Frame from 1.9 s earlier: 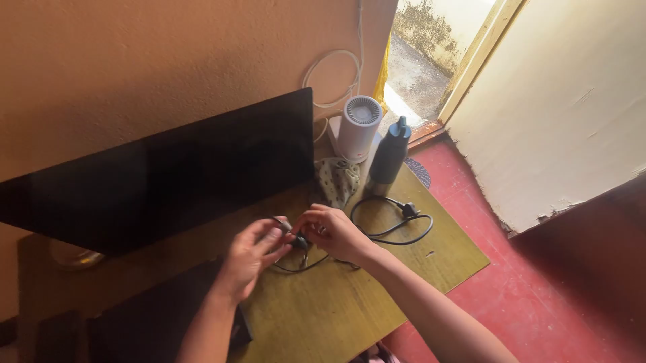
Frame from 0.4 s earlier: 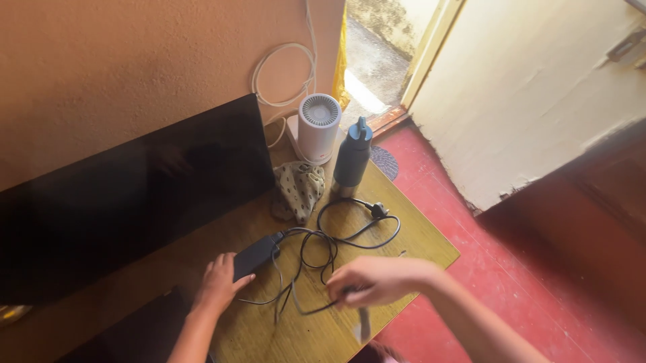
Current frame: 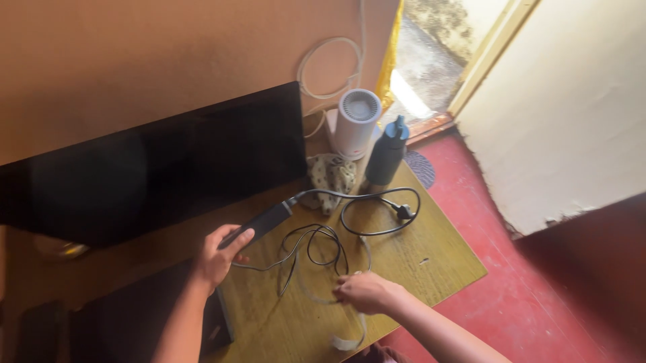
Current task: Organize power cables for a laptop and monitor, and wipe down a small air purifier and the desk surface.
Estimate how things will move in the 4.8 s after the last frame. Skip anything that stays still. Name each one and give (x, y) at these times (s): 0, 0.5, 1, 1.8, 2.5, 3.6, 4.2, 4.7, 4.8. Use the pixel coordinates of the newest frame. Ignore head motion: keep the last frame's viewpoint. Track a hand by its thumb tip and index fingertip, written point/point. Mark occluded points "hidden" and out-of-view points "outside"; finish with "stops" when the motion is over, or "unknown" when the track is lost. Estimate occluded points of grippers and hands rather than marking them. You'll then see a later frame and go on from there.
black laptop power adapter with cables: (258, 226) (261, 248) (250, 249) (258, 312) (260, 299) (223, 320) (195, 318) (192, 297) (180, 293)
left hand: (250, 232)/(249, 234) (253, 253)/(249, 253) (232, 256)/(235, 255) (231, 327)/(237, 309) (245, 319)/(250, 286) (228, 332)/(216, 300) (211, 321)/(202, 287) (220, 293)/(204, 267) (218, 285)/(199, 262)
right hand: (343, 306)/(342, 302) (330, 298)/(313, 270) (258, 325)/(260, 327) (270, 252)/(268, 249) (298, 251)/(293, 223) (210, 236)/(208, 230) (274, 173)/(293, 157) (278, 198)/(302, 184) (246, 282)/(223, 266)

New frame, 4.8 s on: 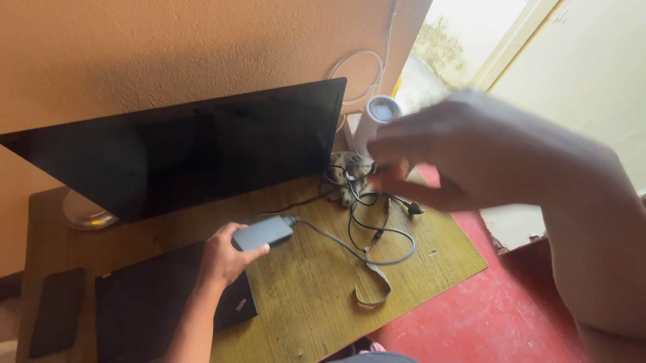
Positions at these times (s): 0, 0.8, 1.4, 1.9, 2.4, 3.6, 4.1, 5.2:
black laptop power adapter with cables: (262, 235) (272, 271) (286, 251) (317, 277) (305, 321) (215, 314) (224, 337) (267, 294)
left hand: (266, 250)/(245, 231) (260, 285)/(260, 267) (268, 259)/(270, 253) (320, 299)/(304, 271) (310, 346)/(289, 309) (202, 338)/(208, 301) outside/(220, 321) (258, 318)/(260, 279)
right hand: (388, 182)/(370, 170) (333, 129)/(340, 131) (365, 206)/(356, 199) (372, 222)/(363, 213) (309, 265)/(318, 235) (402, 154)/(389, 144) (292, 235)/(281, 220) (342, 130)/(335, 121)

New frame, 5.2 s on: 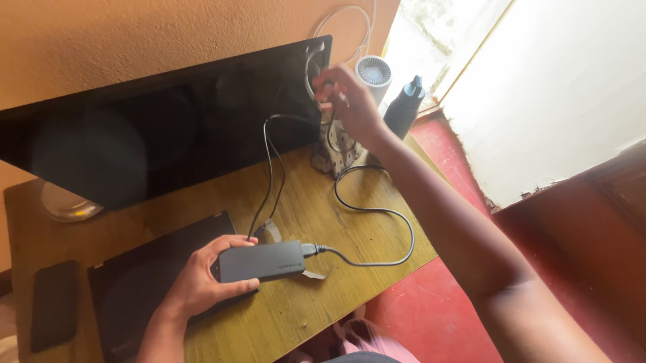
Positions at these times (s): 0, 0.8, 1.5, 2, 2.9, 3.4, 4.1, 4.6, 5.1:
black laptop power adapter with cables: (261, 262) (288, 224) (271, 214) (256, 222) (262, 242) (249, 242) (253, 273) (260, 298) (265, 300)
left hand: (255, 286)/(254, 248) (290, 246)/(278, 212) (269, 232)/(255, 201) (260, 235)/(244, 215) (262, 253)/(248, 226) (249, 257)/(234, 232) (252, 280)/(242, 255) (258, 307)/(251, 278) (262, 318)/(256, 288)
right hand: (326, 90)/(318, 82) (316, 172)/(295, 135) (273, 139)/(294, 133) (265, 209)/(268, 216) (403, 69)/(381, 62) unknown

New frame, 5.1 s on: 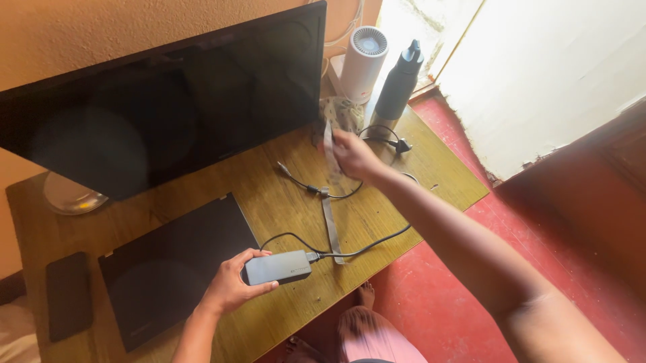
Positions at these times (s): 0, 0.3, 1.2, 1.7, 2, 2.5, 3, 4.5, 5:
black laptop power adapter with cables: (278, 268) (275, 279) (305, 293) (313, 250) (323, 257) (344, 228) (349, 233) (300, 197) (335, 235)
left hand: (276, 285)/(267, 259) (273, 293)/(266, 264) (297, 300)/(291, 283) (305, 256)/(306, 251) (318, 254)/(318, 250) (328, 242)/(323, 231) (327, 257)/(317, 234) (285, 218)/(285, 191) (321, 253)/(323, 228)
right hand: (325, 145)/(323, 151) (322, 203)/(330, 190) (290, 164)/(287, 142) (399, 147)/(395, 135) (402, 148)/(402, 138) (601, 30)/(609, 30) (495, 6)/outside (467, 182)/(469, 180) (360, 95)/(365, 84)

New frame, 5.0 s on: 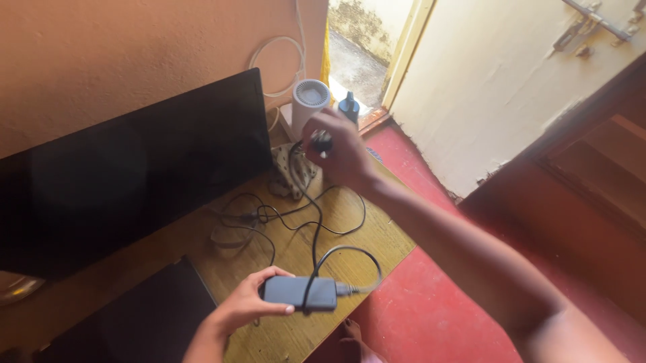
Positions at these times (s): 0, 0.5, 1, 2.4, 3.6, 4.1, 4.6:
black laptop power adapter with cables: (300, 293) (246, 245) (296, 307) (308, 248) (305, 265) (274, 297) (232, 318)
left hand: (291, 311)/(292, 282) (242, 256)/(240, 247) (276, 328)/(291, 289) (301, 265)/(294, 244) (303, 292)/(306, 287) (269, 291)/(284, 278) (231, 347)/(254, 308)
right hand: (309, 152)/(311, 143) (386, 331)/(391, 328) (352, 223)/(344, 213) (333, 282)/(359, 240) (317, 273)/(322, 237) (334, 327)/(299, 285) (264, 292)/(243, 254)

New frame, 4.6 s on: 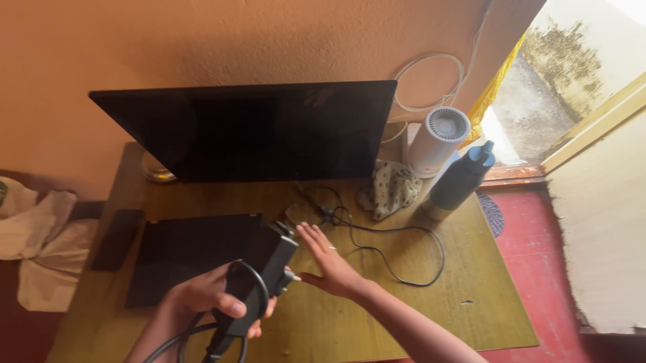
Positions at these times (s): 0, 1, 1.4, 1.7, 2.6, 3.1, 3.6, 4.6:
black laptop power adapter with cables: (257, 279) (269, 263) (241, 239) (304, 276) (238, 205) (241, 215) (267, 248) (193, 168)
left hand: (243, 302)/(279, 282) (244, 306)/(273, 270) (241, 264)/(243, 228) (288, 312)/(302, 270) (248, 232)/(263, 215) (255, 237)/(251, 228) (245, 297)/(270, 254) (205, 198)/(216, 181)
right hand: (299, 271)/(299, 230) (285, 245)/(295, 249) (321, 241)/(329, 234) (298, 222)/(311, 211) (325, 235)/(319, 227) (298, 228)/(297, 222) (277, 230)/(282, 228) (280, 216)/(287, 215)

